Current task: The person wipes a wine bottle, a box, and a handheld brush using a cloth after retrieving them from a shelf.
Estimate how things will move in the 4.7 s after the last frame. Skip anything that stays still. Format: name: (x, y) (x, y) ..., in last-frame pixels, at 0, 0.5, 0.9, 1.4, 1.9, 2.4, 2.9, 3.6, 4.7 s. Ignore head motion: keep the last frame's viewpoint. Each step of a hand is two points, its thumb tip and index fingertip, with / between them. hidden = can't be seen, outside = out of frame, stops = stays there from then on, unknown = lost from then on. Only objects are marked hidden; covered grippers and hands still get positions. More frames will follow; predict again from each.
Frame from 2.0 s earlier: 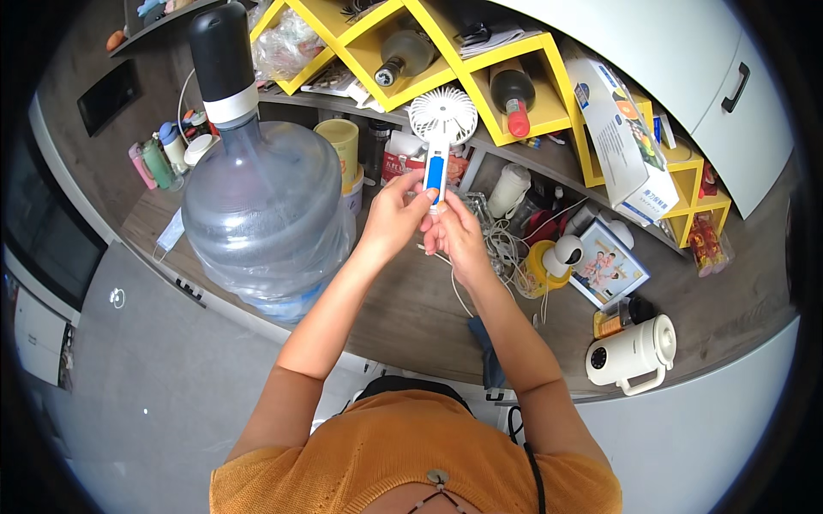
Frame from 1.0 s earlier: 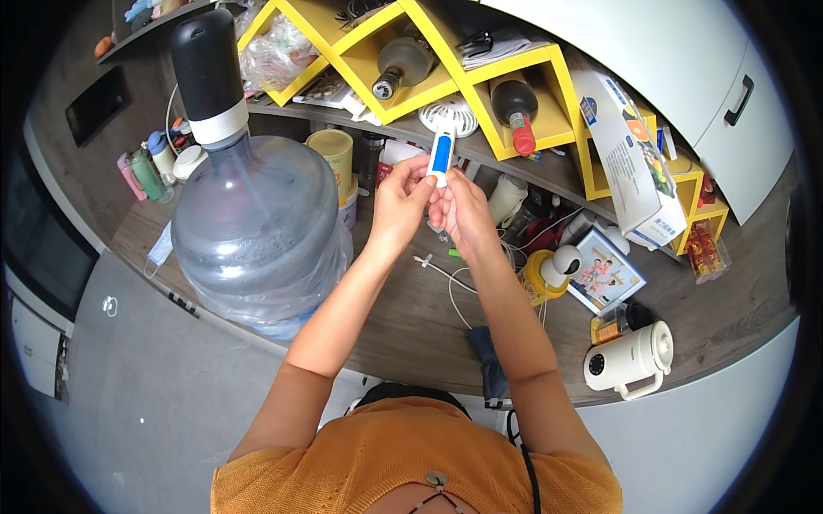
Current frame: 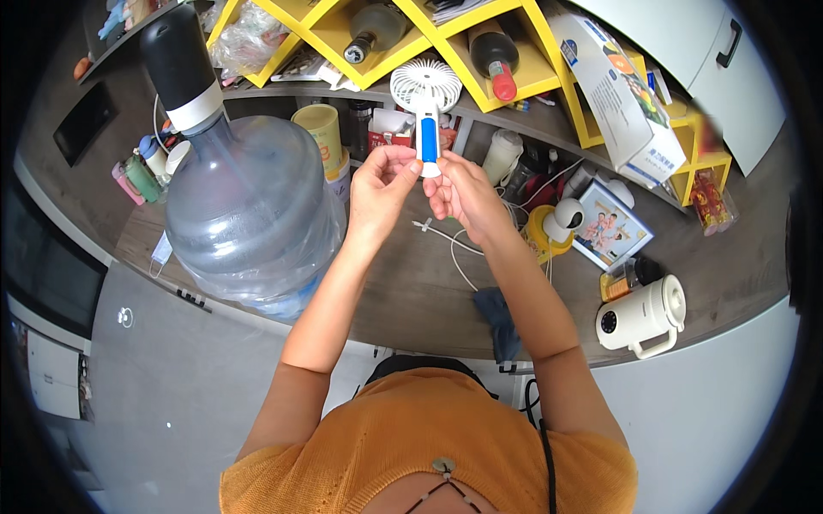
white handheld fan with blue panel: (427, 113) (420, 147) (399, 251) (382, 255) (376, 251) (378, 250) (381, 250) (375, 162) (290, 4)
left hand: (417, 164)/(415, 154) (413, 215)/(409, 205) (403, 293)/(398, 292) (381, 292)/(381, 285) (364, 287)/(361, 276) (380, 292)/(369, 278) (379, 288)/(364, 276) (370, 256)/(367, 227) (283, 43)/(277, 41)
right hand: (439, 159)/(424, 163) (434, 217)/(418, 208) (414, 299)/(407, 295) (387, 286)/(383, 291) (380, 286)/(374, 286) (400, 288)/(393, 286) (419, 284)/(411, 282) (431, 183)/(413, 166) (315, 59)/(311, 47)

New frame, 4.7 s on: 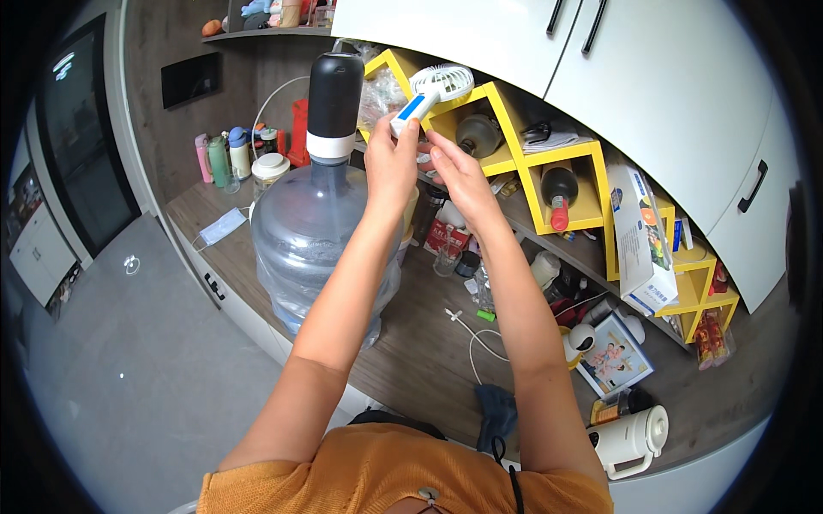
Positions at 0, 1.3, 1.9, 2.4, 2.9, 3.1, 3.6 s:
white handheld fan with blue panel: (430, 96) (437, 75) (438, 77) (455, 80) stops
left hand: (410, 123)/(403, 117) (406, 79)/(400, 83) (407, 87)/(398, 88) (444, 85)/(425, 90) (432, 90)/(413, 91) (417, 96)/(403, 90) (448, 179)/(450, 173)
right hand: (431, 149)/(427, 134) (457, 160)/(447, 150) (446, 198)/(438, 188) (469, 224)/(459, 214) (471, 238)/(461, 228) (473, 246)/(464, 236) (536, 264)/(525, 254)

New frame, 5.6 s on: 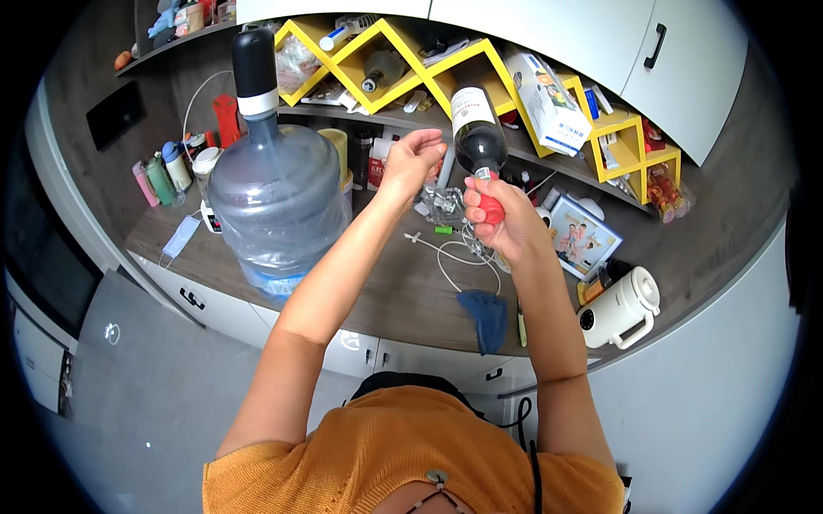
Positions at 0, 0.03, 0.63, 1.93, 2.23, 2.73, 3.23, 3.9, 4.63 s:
dark wine bottle with red cap: (480, 141) (480, 146) (431, 253) (412, 255) (416, 239) (421, 242) (422, 250) (422, 250) (419, 244)
blue cloth: (485, 317) (485, 317) (485, 317) (485, 317) (485, 317) (480, 320) (488, 289) (419, 224) (435, 255)
left hand: (444, 147)/(441, 136) (446, 152)/(443, 139) (416, 266)/(413, 250) (427, 292)/(413, 256) (425, 276)/(408, 241) (422, 278)/(408, 242) (410, 271)/(397, 239) (409, 271)/(405, 242) (410, 269)/(406, 239)
right hand: (480, 179)/(467, 183) (482, 185)/(468, 189) (456, 307)/(446, 304) (439, 243)/(425, 268) (460, 219)/(440, 228) (484, 318)/(488, 301) (497, 286)/(505, 274) (418, 228)/(429, 196) (437, 246)/(437, 238)

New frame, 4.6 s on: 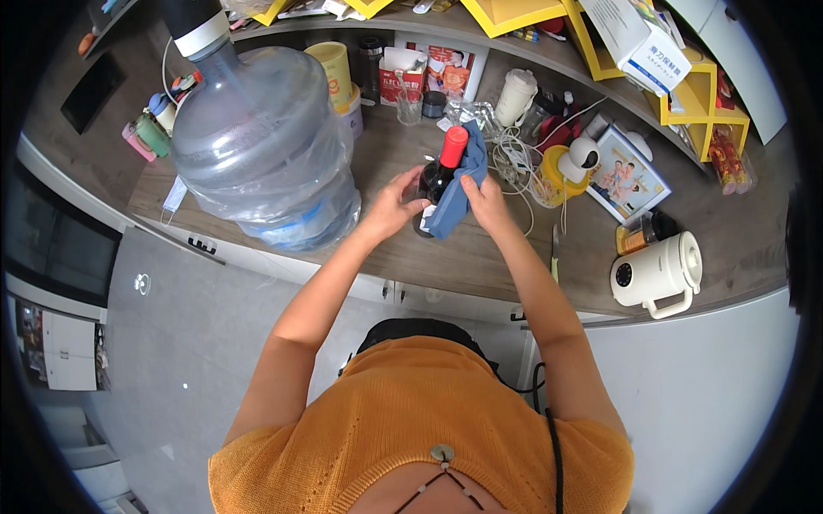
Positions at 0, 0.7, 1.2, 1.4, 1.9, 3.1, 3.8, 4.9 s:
dark wine bottle with red cap: (436, 186) (445, 186) (461, 193) (458, 195) (450, 196) (470, 190) (482, 190) (473, 183)
blue cloth: (459, 190) (449, 208) (452, 241) (474, 198) (455, 239) (467, 212) (470, 223) (479, 195)
left hand: (429, 203)/(424, 166) (455, 151)/(453, 123) (454, 149)/(450, 122) (453, 149)/(451, 123) (448, 146)/(452, 124) (456, 155)/(441, 133) (456, 157)/(439, 136) (465, 162)/(446, 128)
right hand: (462, 176)/(463, 164) (455, 185)/(465, 147) (452, 224)/(457, 202) (473, 164)/(472, 135) (452, 210)/(454, 201) (473, 202)/(482, 170) (470, 215)/(477, 183) (474, 174)/(461, 150)

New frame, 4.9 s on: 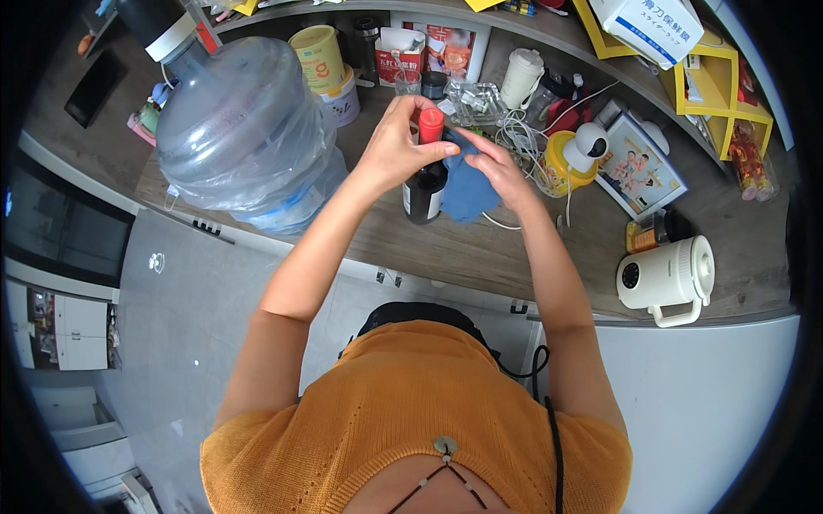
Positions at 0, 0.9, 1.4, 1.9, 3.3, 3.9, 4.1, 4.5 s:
blue cloth: (467, 184) (447, 198) (450, 227) (418, 205) (429, 230) (429, 248) (441, 224) (423, 205)
left hand: (451, 147)/(431, 111) (429, 144)/(438, 117) (429, 145)/(436, 117) (431, 144)/(434, 116) (439, 144)/(420, 113) (440, 146)/(433, 113) (428, 141)/(443, 118) (426, 140)/(438, 119)
right hand: (466, 160)/(454, 134) (447, 168)/(435, 140) (451, 202)/(443, 183) (430, 201)/(454, 162) (447, 206)/(459, 185) (441, 231)/(449, 207) (454, 210)/(463, 182) (442, 220)/(422, 194)

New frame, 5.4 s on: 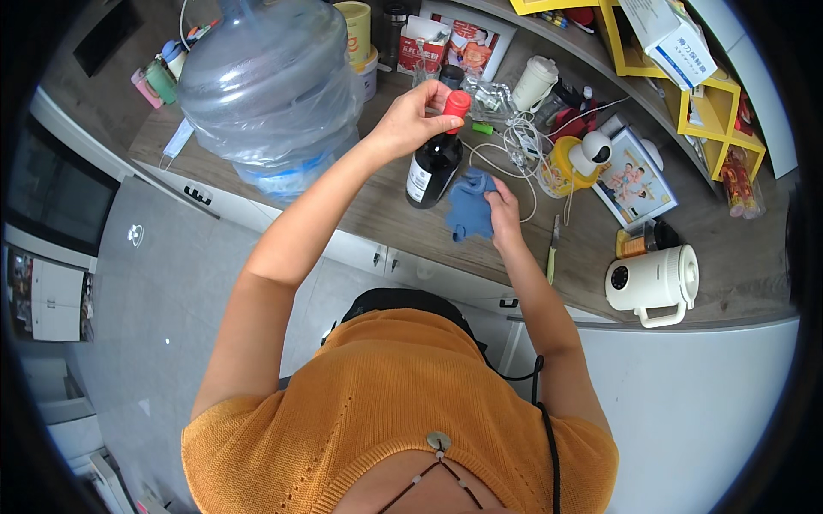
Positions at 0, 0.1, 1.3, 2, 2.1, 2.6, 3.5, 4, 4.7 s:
dark wine bottle with red cap: (436, 155) (438, 156) (440, 156) (447, 160) (453, 162) (450, 160) (451, 160) (414, 138) (392, 111)
blue cloth: (469, 206) (460, 192) (425, 231) (449, 193) (438, 215) (440, 220) (429, 221) (446, 229) (463, 220)
left hand: (458, 120)/(455, 103) (465, 123)/(452, 104) (456, 137)/(472, 115) (473, 149)/(463, 115) (476, 148)/(463, 114) (470, 141)/(481, 110) (469, 138)/(464, 111) (426, 113)/(418, 87) (398, 73)/(379, 51)
right hand: (485, 194)/(483, 175) (482, 176)/(495, 149) (438, 218)/(448, 195) (466, 184)/(483, 148) (459, 198)/(478, 168) (458, 198)/(468, 180) (445, 211)/(452, 189) (464, 222)/(467, 200) (476, 211)/(482, 192)

